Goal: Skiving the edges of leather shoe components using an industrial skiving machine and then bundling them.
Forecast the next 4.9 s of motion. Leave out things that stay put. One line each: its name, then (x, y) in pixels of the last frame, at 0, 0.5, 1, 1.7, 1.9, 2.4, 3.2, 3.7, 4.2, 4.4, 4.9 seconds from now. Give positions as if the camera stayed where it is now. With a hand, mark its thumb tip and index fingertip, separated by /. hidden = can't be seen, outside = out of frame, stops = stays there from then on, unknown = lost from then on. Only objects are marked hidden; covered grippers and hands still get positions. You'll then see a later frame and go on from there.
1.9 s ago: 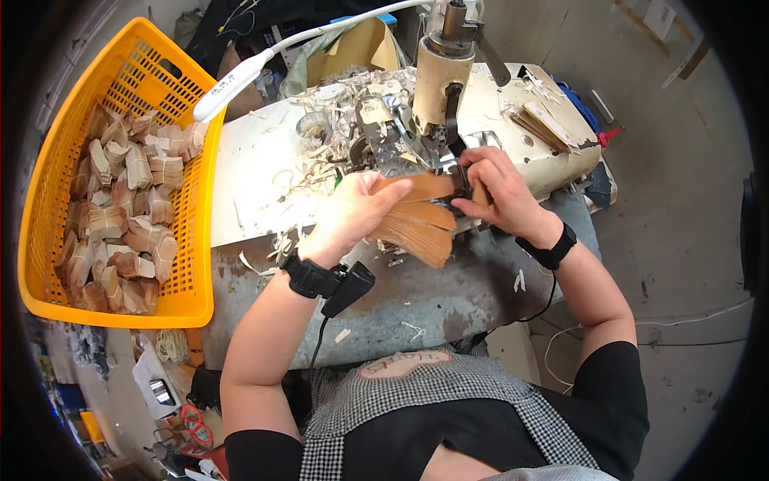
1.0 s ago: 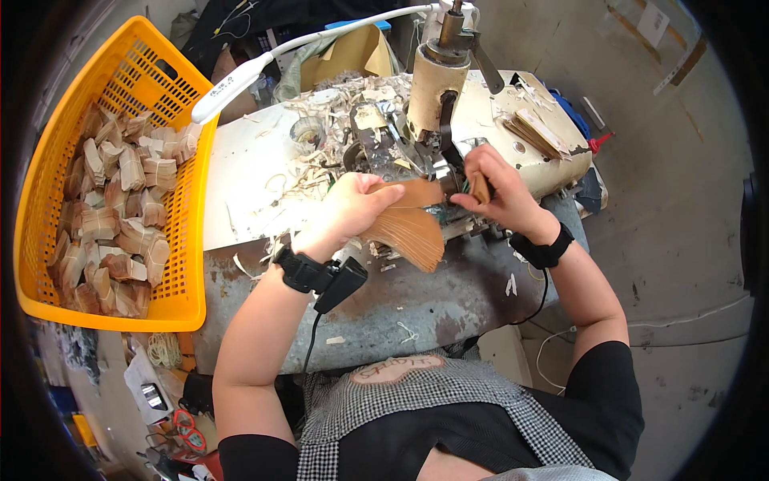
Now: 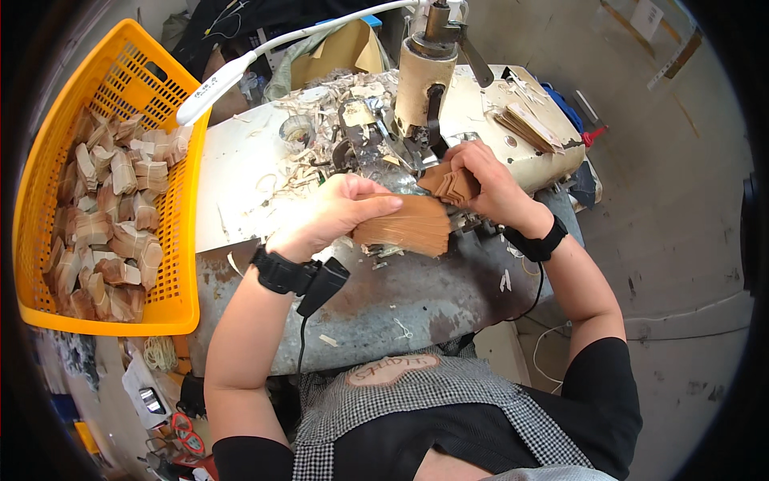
fanned stack of brown leather pieces: (408, 224) (404, 225) (391, 224) (409, 218) (385, 223) (391, 216) (384, 215) (389, 217) (387, 219) (407, 219) (400, 219)
bunch of skived leather pieces: (454, 184) (460, 183) (472, 177) (459, 184) (470, 178) (469, 179) (472, 177) (472, 174) (476, 174) (463, 182) (460, 180)
left hand: (395, 200)/(389, 209) (394, 201)/(392, 206) (383, 197)/(380, 206) (400, 198)/(388, 207) (384, 191)/(375, 202) (391, 191)/(378, 201) (384, 189)/(379, 199) (386, 187)/(374, 203) (382, 194)/(376, 201) (396, 194)/(381, 199) (404, 198)/(389, 205)
right hand: (453, 198)/(460, 169) (454, 202)/(461, 170) (454, 197)/(467, 161) (452, 198)/(458, 164) (456, 204)/(467, 165) (455, 203)/(465, 160) (457, 196)/(469, 158) (457, 195)/(470, 158) (465, 194)/(473, 157) (458, 196)/(462, 161) (465, 197)/(463, 161)

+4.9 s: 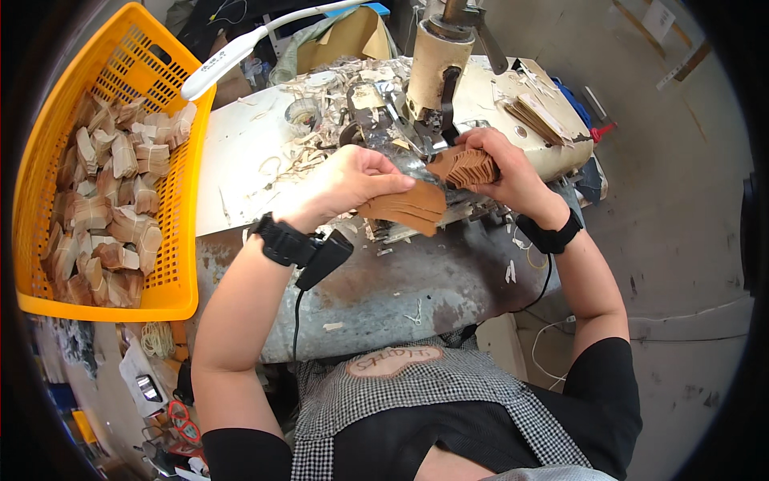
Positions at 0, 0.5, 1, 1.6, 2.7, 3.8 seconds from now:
fanned stack of brown leather pieces: (407, 204) (401, 203) (401, 190) (479, 224) (419, 290) (405, 230)
bunch of skived leather pieces: (469, 167) (475, 166) (484, 162) hidden hidden hidden
left hand: (412, 182)/(396, 190) (405, 180)/(393, 185) (399, 173)/(391, 167) (460, 296)/(464, 231) (437, 306)/(443, 278) (391, 205)/(391, 212)
right hand: (473, 185)/(473, 148) (477, 189)/(476, 148) (480, 185)/(482, 145) (460, 219)/(463, 200) (440, 270)/(436, 261) (447, 202)/(454, 195)

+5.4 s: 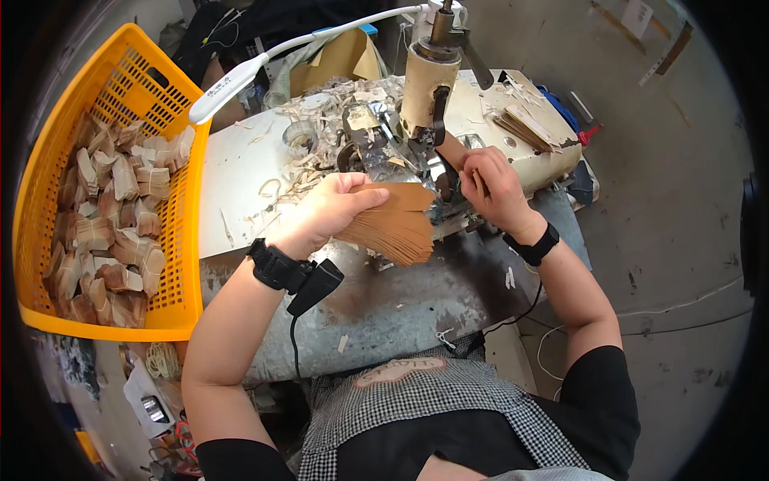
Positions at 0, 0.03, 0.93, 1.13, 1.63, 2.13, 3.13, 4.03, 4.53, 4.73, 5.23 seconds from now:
fanned stack of brown leather pieces: (392, 222) (392, 223) (409, 225) (392, 223) (391, 223) (402, 228) (395, 230) (396, 228) (410, 229) (394, 225) (390, 228)
bunch of skived leather pieces: (464, 162) (464, 161) (449, 167) (471, 157) (469, 160) (485, 142) (475, 162) (463, 160) (457, 169) (473, 164) (482, 169)
left hand: (387, 191)/(384, 200) (386, 191)/(383, 201) (404, 197)/(398, 206) (390, 194)/(389, 200) (389, 194)/(386, 202) (393, 205)/(392, 210) (388, 196)/(382, 208) (390, 200)/(388, 207) (404, 204)/(400, 210) (392, 193)/(388, 203) (384, 200)/(384, 204)
right hand: (463, 174)/(470, 166) (463, 173)/(470, 166) (463, 168)/(452, 156) (464, 160)/(469, 143) (474, 172)/(471, 147) (481, 159)/(489, 131) (467, 177)/(476, 152) (466, 173)/(460, 155) (470, 173)/(458, 163) (461, 170)/(472, 147) (467, 185)/(474, 157)

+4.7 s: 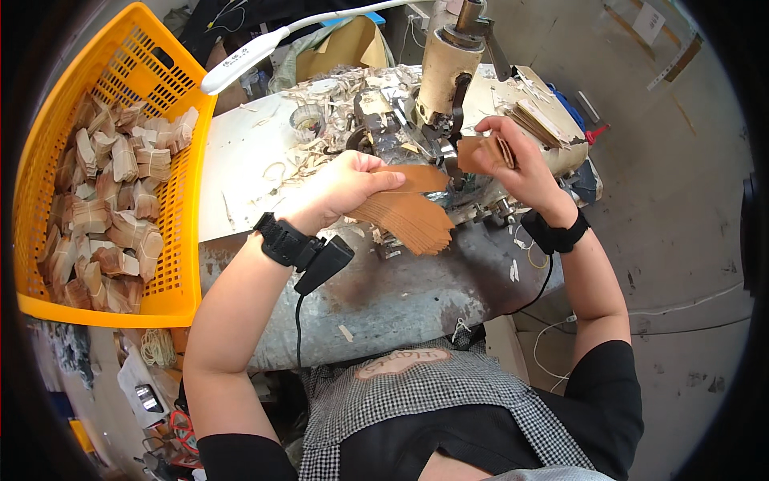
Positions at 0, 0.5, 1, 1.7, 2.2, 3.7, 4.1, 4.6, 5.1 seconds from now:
fanned stack of brown leather pieces: (406, 210) (402, 214) (401, 212) (423, 213) (425, 206) (420, 215) (409, 199) (392, 199) (405, 196)
bunch of skived leather pieces: (488, 154) (496, 160) (497, 161) (472, 170) (474, 168) (474, 173) (480, 164) (493, 168) (484, 170)
left hand: (405, 178)/(400, 188) (397, 185)/(396, 189) (396, 185)/(393, 190) (418, 186)/(407, 191) (417, 183)/(405, 185) (416, 185)/(406, 190) (404, 170)/(397, 170) (381, 172)/(374, 173) (395, 177)/(393, 168)
right hand: (476, 159)/(487, 137) (479, 175)/(488, 147) (474, 174)/(488, 145) (466, 177)/(472, 152) (467, 179)/(472, 154) (472, 187)/(472, 157) (472, 182)/(478, 149) (476, 178)/(491, 151) (484, 190)/(484, 152)

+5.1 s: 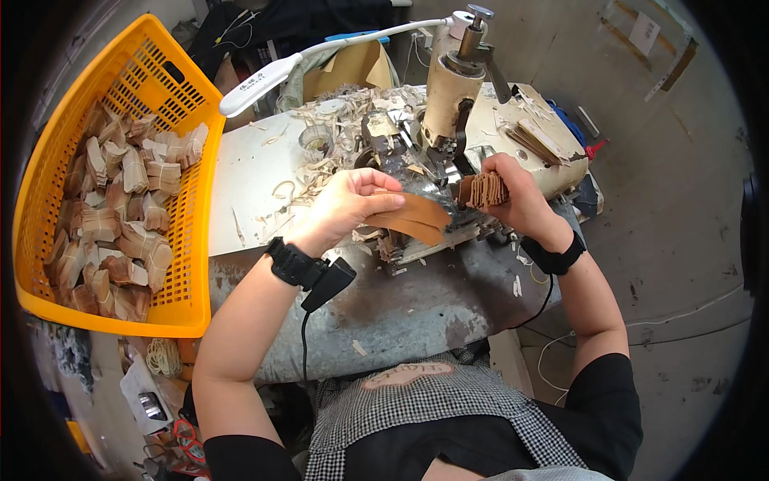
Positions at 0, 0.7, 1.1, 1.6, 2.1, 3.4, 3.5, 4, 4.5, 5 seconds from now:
fanned stack of brown leather pieces: (410, 216) (408, 202) (417, 204) (411, 205) (408, 197) (510, 266) (503, 265) (492, 256) (483, 247) (463, 231)
small stack of white-backed leather pieces: (535, 142) (535, 142) (535, 142) (535, 142) (535, 142) (535, 142) (535, 142) (524, 135) (512, 149) (491, 239)
left hand: (400, 198)/(398, 189) (400, 189)/(394, 185) (408, 188)/(403, 185) (404, 195)/(402, 183) (390, 189)/(387, 183) (507, 258)/(510, 259) (505, 262)/(507, 259) (490, 257)/(495, 247) (482, 249)/(485, 236) (467, 248)/(472, 224)
right hand: (485, 209)/(485, 173) (477, 208)/(475, 174) (473, 212)/(471, 176) (483, 210)/(480, 176) (477, 198)/(487, 175) (521, 242)/(495, 219) (538, 234)/(519, 212) (524, 148)/(545, 111) (527, 176)/(524, 141) (488, 255)/(485, 217)

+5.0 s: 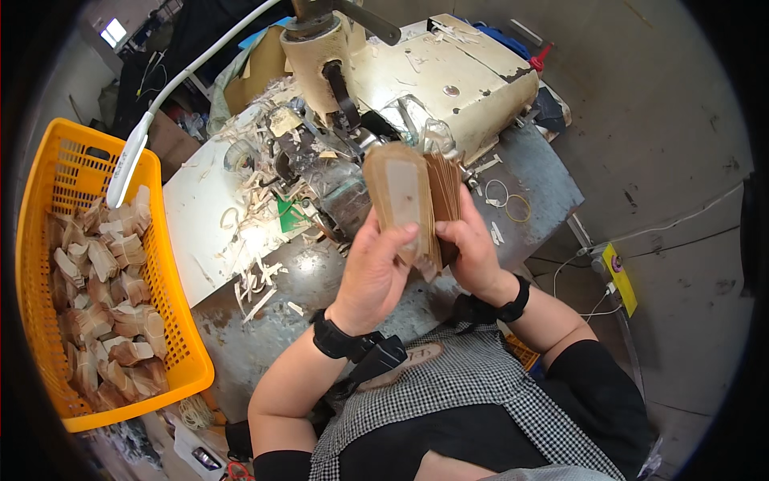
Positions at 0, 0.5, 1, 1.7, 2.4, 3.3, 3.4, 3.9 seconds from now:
fanned stack of brown leather pieces: (401, 204) (422, 268) (404, 296) (405, 286) (390, 269) (423, 222) (423, 235) (365, 294)
yellow rubber band: (518, 208) (518, 208) (518, 208) (509, 206) (369, 314) (425, 273) (412, 274) (382, 323)
left hand: (409, 224)/(411, 192) (411, 292)/(412, 242) (402, 320)/(394, 269) (401, 315)/(390, 264) (388, 303)/(372, 253) (424, 346)/(424, 288) (406, 337)/(407, 312) (372, 315)/(344, 255)
right hand: (441, 221)/(428, 177) (452, 236)/(439, 204) (404, 317)/(401, 265) (510, 206)/(515, 204) (421, 356)/(373, 303) (400, 271)/(404, 205) (414, 283)/(402, 228) (410, 311)/(401, 273)

